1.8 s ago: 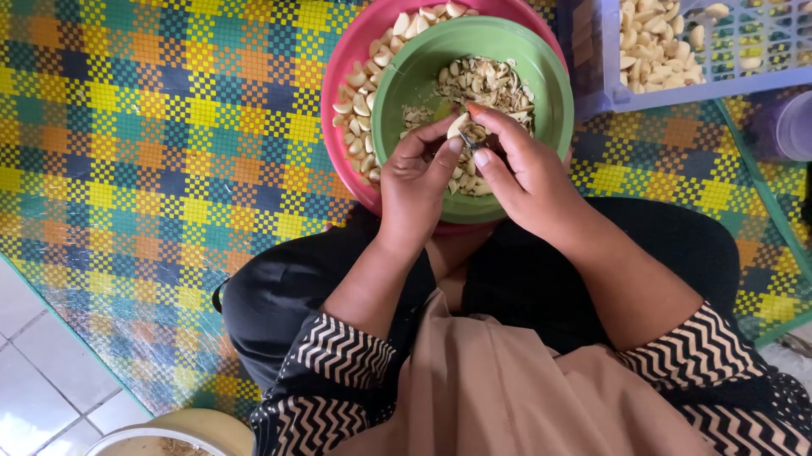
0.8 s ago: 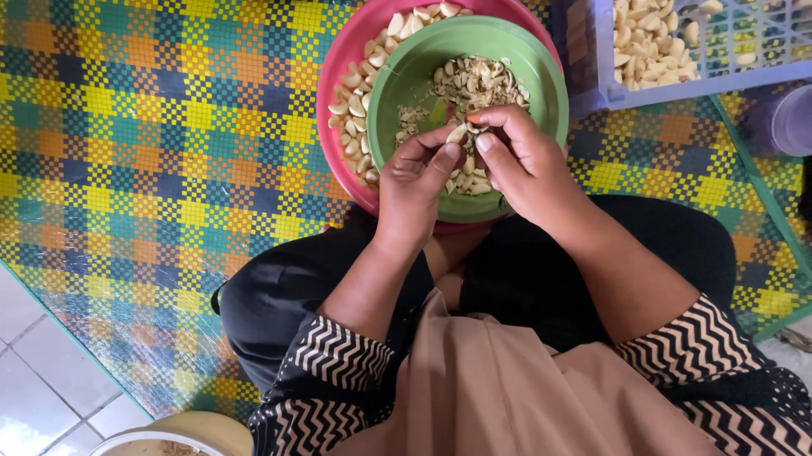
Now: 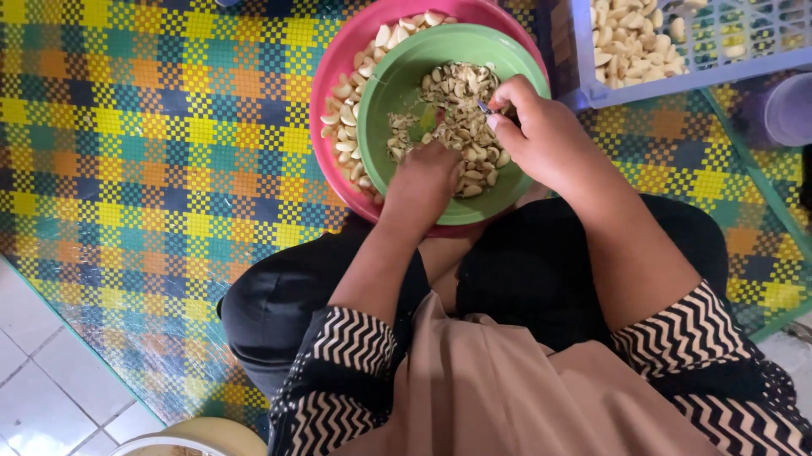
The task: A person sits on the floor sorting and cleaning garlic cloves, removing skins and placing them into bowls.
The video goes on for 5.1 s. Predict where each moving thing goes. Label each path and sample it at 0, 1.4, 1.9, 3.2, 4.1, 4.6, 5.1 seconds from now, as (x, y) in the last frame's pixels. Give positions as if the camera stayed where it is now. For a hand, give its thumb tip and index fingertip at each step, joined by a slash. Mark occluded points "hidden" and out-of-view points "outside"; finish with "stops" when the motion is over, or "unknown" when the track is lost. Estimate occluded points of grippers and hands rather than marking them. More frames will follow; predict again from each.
small paring knife: (486, 110) (501, 112) (476, 123) (487, 108) (483, 119) (465, 136) (464, 134)
left hand: (451, 166)/(448, 171) (447, 137)/(443, 107) (454, 136)/(445, 102) (458, 137)/(455, 110) (443, 128)/(444, 97) (451, 133)/(452, 101) (449, 135)/(451, 102)
right hand: (493, 121)/(499, 111) (503, 127)/(494, 90) (487, 132)/(467, 110) (497, 118)/(484, 105) (485, 134)/(472, 99) (474, 148)/(464, 102) (473, 137)/(463, 107)

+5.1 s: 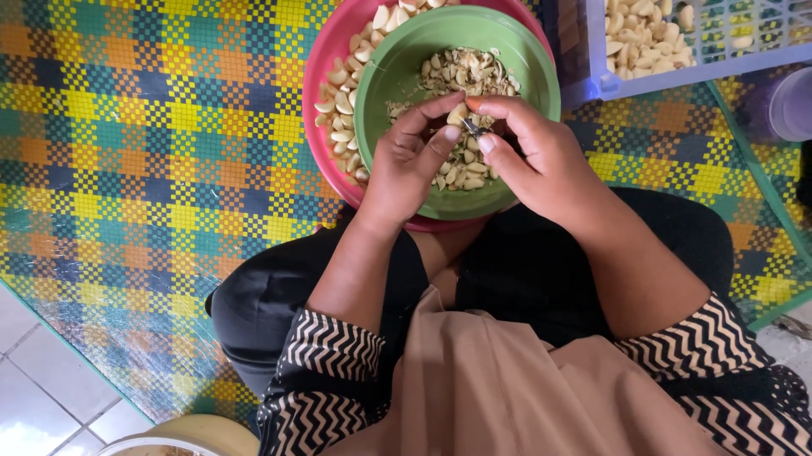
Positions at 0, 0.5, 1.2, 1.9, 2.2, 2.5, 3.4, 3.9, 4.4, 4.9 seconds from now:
small paring knife: (473, 129) (474, 128) (475, 107) (501, 96) (501, 91) (501, 95) (456, 144) (457, 140) (462, 133) (483, 115)
garlic clove: (457, 115) (455, 114) (381, 109) hidden hidden hidden hidden hidden hidden hidden
garlic clove: hidden hidden hidden hidden hidden hidden (440, 124) (443, 126) (450, 129) (371, 115)
left hand: (456, 129)/(458, 94) (456, 129)/(456, 98) (385, 118)/(385, 97) (495, 155)/(484, 160) (485, 161)/(487, 145) (484, 159)/(487, 151) (443, 139)/(429, 112) (448, 141)/(438, 123) (449, 142)/(444, 125) (371, 120)/(367, 105)
right hand: (483, 133)/(473, 100) (482, 131)/(470, 101) (489, 116)/(466, 98) (508, 106)/(498, 95) (511, 103)/(500, 86) (510, 106)/(499, 90) (467, 147)/(451, 113) (467, 147)/(453, 119) (468, 140)/(458, 120) (483, 130)/(478, 98)

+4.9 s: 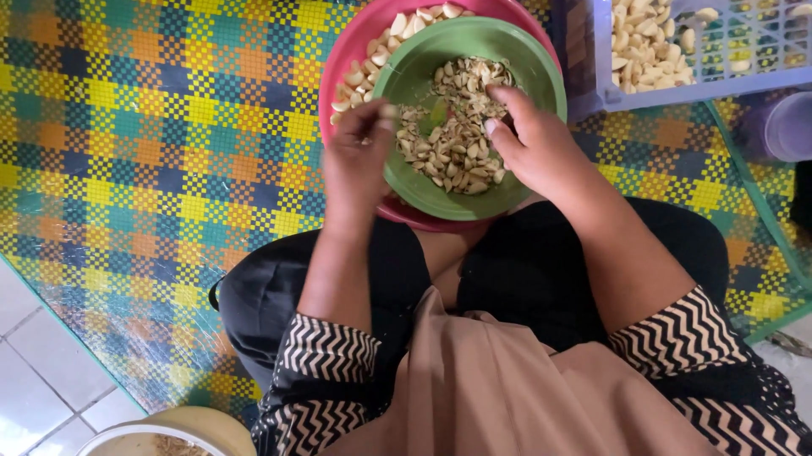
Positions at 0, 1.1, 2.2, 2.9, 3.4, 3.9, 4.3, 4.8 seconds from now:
small paring knife: (495, 117) (494, 111) (485, 125) (480, 124) (495, 117) (489, 132) (480, 136) (479, 131)
left hand: (388, 116)/(385, 101) (454, 133)/(455, 125) (466, 125)/(466, 104) (470, 129)/(465, 105) (444, 118)/(448, 92) (465, 125)/(461, 102) stops
right hand: (495, 130)/(491, 100) (501, 122)/(506, 107) (494, 136)/(480, 102) (493, 137)/(483, 113) (503, 126)/(486, 113) (498, 141)/(484, 115) (493, 146)/(482, 117) (492, 136)/(476, 113)

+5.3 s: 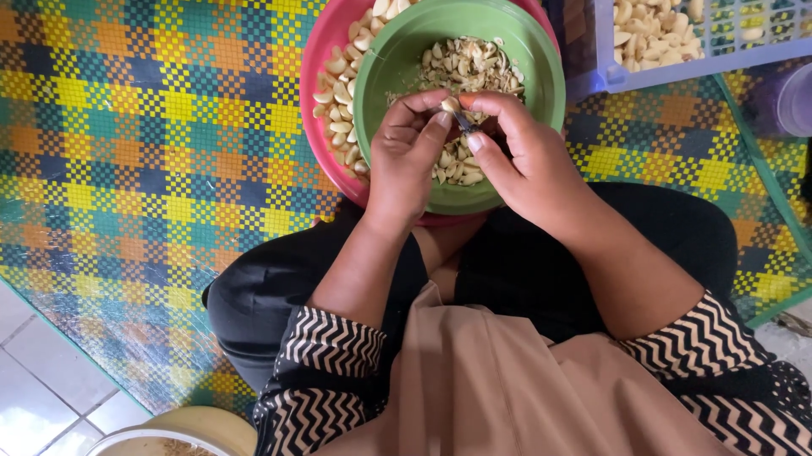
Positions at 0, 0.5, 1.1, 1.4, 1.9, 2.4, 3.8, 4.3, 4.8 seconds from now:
small paring knife: (464, 124) (461, 125) (467, 130) (470, 128) (480, 117) (492, 103) (496, 97) (506, 89) (466, 140)
left hand: (448, 118)/(446, 92) (441, 117)/(439, 97) (440, 113)/(441, 96) (444, 117)/(446, 100) (446, 125)/(451, 102) (435, 110)/(440, 97) (419, 119)/(417, 126) (444, 122)/(442, 110) (431, 140)/(433, 122)
right hand: (475, 132)/(465, 98) (470, 135)/(459, 98) (475, 142)/(465, 111) (472, 140)/(462, 106) (491, 127)/(471, 107) (498, 116)/(500, 94) (505, 114)/(492, 86) (519, 105)/(500, 80) (470, 153)/(450, 124)

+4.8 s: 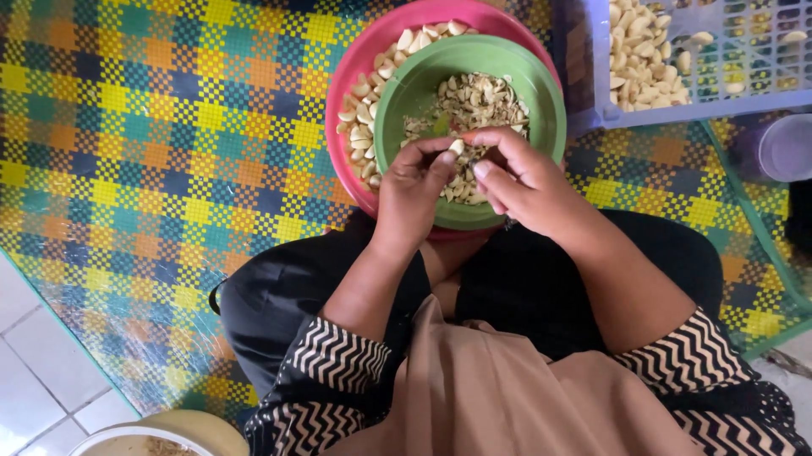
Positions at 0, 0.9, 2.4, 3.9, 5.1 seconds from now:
small paring knife: (480, 157) (502, 127) (510, 118) (471, 148) (474, 150)
garlic clove: (457, 147) (412, 124) hidden hidden hidden
left hand: (449, 155)/(451, 140) (409, 128)/(410, 108) (445, 151)/(444, 162) (449, 140)/(446, 121) (457, 143)/(458, 128)
right hand: (483, 169)/(467, 142) (508, 140)/(492, 114) (515, 130)/(503, 105) (485, 160)/(472, 132) (484, 156)/(471, 128)

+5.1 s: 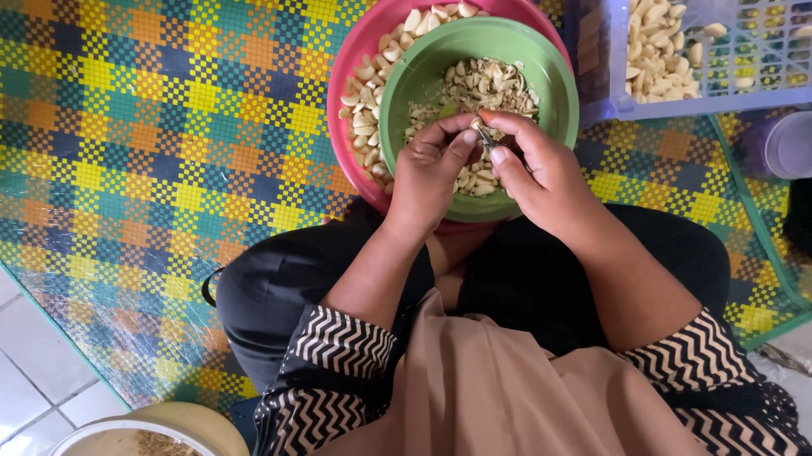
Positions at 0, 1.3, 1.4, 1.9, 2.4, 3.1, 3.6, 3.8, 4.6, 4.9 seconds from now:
small paring knife: (488, 142) (485, 139) (484, 140) (486, 143) (483, 141) (488, 137) (509, 124) (506, 129) (489, 147) (487, 146)
garlic clove: (477, 127) (469, 122) (468, 123) (469, 128) (466, 124) (472, 128) (462, 126) (459, 122) (475, 130) (471, 129)
right hand: (498, 148)/(485, 119) (499, 152)/(485, 122) (498, 153)/(484, 123) (496, 153)/(479, 127) (491, 149)/(478, 116) (494, 149)/(480, 121) (515, 135)/(510, 115) (512, 141)/(505, 124) (499, 158)/(484, 130) (499, 157)/(485, 130)

